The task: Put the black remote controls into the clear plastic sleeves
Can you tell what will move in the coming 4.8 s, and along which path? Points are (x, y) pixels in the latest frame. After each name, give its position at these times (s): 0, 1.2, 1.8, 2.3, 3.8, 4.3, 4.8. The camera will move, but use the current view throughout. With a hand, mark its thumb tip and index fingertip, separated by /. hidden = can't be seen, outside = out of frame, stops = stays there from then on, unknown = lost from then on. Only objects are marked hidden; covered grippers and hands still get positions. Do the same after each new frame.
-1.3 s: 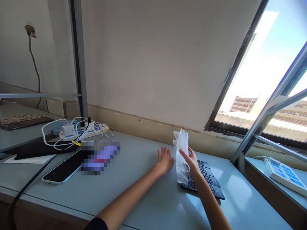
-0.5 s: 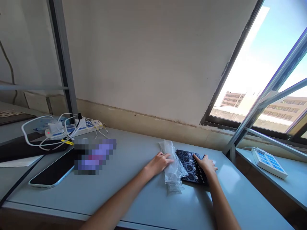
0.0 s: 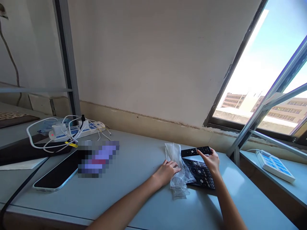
black remote control: (196, 151) (161, 152) (148, 149) (145, 149) (164, 153) (174, 146) (179, 145)
clear plastic sleeve: hidden hidden hidden (167, 151) (140, 153) (143, 152) (141, 156)
left hand: (175, 173)/(180, 172) (117, 136)/(111, 132) (172, 169)/(177, 172) (160, 147)/(161, 146) (152, 160)/(154, 156) (149, 158)/(155, 155) (145, 158)/(154, 158)
right hand: (197, 147)/(205, 146) (189, 147)/(192, 148) (187, 152)/(181, 145) (187, 152)/(180, 148) (167, 166)/(157, 165) (176, 159)/(165, 158) (179, 158)/(167, 155)

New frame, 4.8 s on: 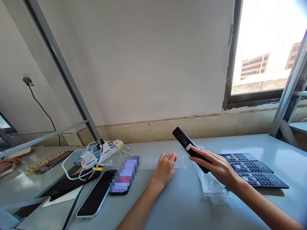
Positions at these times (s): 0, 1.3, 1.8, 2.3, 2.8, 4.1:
black remote control: (192, 149) (197, 146) (208, 152) (201, 156) (183, 167) (183, 154)
left hand: (168, 165)/(176, 162) (176, 160)/(177, 161) (178, 161)/(176, 157) (182, 169)/(181, 163) (181, 166)/(180, 163) (171, 159)/(173, 147)
right hand: (205, 158)/(189, 158) (205, 151)/(202, 149) (213, 140)/(218, 138) (206, 143)/(210, 144) (188, 165)/(183, 159) (192, 152)/(194, 155)

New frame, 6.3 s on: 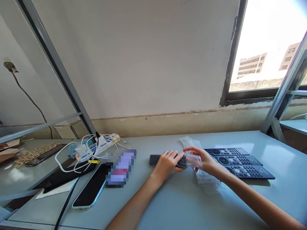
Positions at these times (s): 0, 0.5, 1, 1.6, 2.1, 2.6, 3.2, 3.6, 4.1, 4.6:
black remote control: (168, 161) (167, 158) (162, 153) (160, 148) (160, 148) (160, 148) (161, 148) (161, 148) (163, 150) (163, 150)
clear plastic sleeve: (173, 161) (171, 158) (165, 152) (163, 147) (163, 147) (163, 147) (162, 148) (163, 148) (165, 150) (165, 151)
left hand: (183, 168)/(183, 153) (178, 162)/(183, 151) (163, 156)/(172, 151) (162, 154)/(170, 147) (147, 141)/(140, 136) (127, 145)/(115, 148) (165, 154)/(156, 146) (165, 153)/(157, 147) (165, 151)/(161, 148) (166, 153)/(162, 146)
right hand: (184, 159)/(181, 153) (190, 152)/(185, 148) (199, 150)/(193, 149) (192, 159)/(189, 156) (191, 160)/(188, 157) (191, 160)/(189, 157) (190, 160)/(190, 157) (190, 160)/(190, 157) (190, 159)/(190, 156) (196, 143)/(197, 147)

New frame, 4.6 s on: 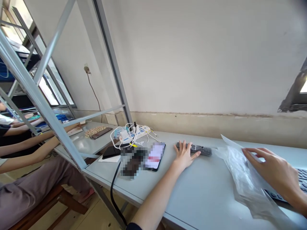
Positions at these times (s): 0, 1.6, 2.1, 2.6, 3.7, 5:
black remote control: hidden hidden (268, 166) (270, 165) (239, 149) (240, 142)
clear plastic sleeve: (237, 151) (206, 166) (199, 160) (200, 159) (195, 157) (194, 157)
left hand: (199, 153)/(193, 145) (219, 178)/(220, 174) (212, 165)/(217, 167) (207, 161)/(217, 163) (206, 156)/(213, 158) (210, 157)/(209, 153)

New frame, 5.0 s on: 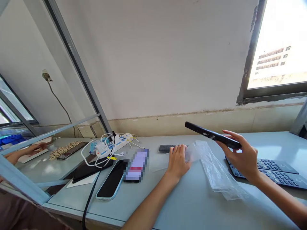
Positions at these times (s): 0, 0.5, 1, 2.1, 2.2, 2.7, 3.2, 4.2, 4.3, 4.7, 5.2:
black remote control: (213, 135) (211, 138) (215, 136) (210, 151) (204, 153) (185, 161) (193, 151) (181, 161) (180, 161) (179, 159) (176, 157)
clear plastic sleeve: (175, 158) (175, 157) (174, 156) (172, 160) (173, 160) (176, 161) (188, 153) (186, 161) (186, 161) (182, 159) (178, 157)
left hand: (189, 155)/(188, 152) (186, 153)/(190, 155) (181, 152)/(186, 153) (191, 161)/(190, 156) (191, 161)/(189, 156) (199, 162)/(193, 157) (191, 160)/(187, 150) (195, 169)/(197, 155) (195, 167)/(196, 153) (192, 162)/(187, 147) (179, 146)/(169, 139)
right hand: (219, 139)/(220, 131) (226, 141)/(211, 144) (227, 140)/(214, 146) (216, 141)/(215, 139) (212, 143)/(208, 143) (199, 157)/(187, 150) (210, 141)/(202, 144) (200, 161)/(197, 157) (201, 159)/(198, 156) (207, 154)/(202, 153) (207, 152)/(204, 153)

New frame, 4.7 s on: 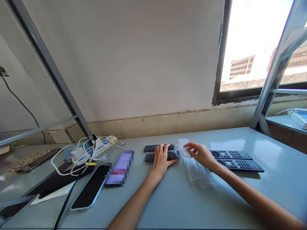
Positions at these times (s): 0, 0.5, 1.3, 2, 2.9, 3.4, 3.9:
black remote control: (162, 157) (159, 156) (159, 156) (159, 155) (155, 155) stops
clear plastic sleeve: (165, 157) (161, 156) (160, 156) (161, 154) (157, 155) stops
left hand: (174, 160)/(170, 146) (162, 145)/(154, 139) (127, 143)/(114, 142) (154, 147)/(154, 143) (124, 149)/(118, 148) (156, 149)/(156, 145) (164, 154)/(166, 152)
right hand: (187, 150)/(182, 149) (186, 149)/(184, 150) (180, 157)/(179, 155) (177, 166)/(174, 168) (176, 167)/(174, 170) (177, 166)/(175, 169) (179, 163)/(177, 167)

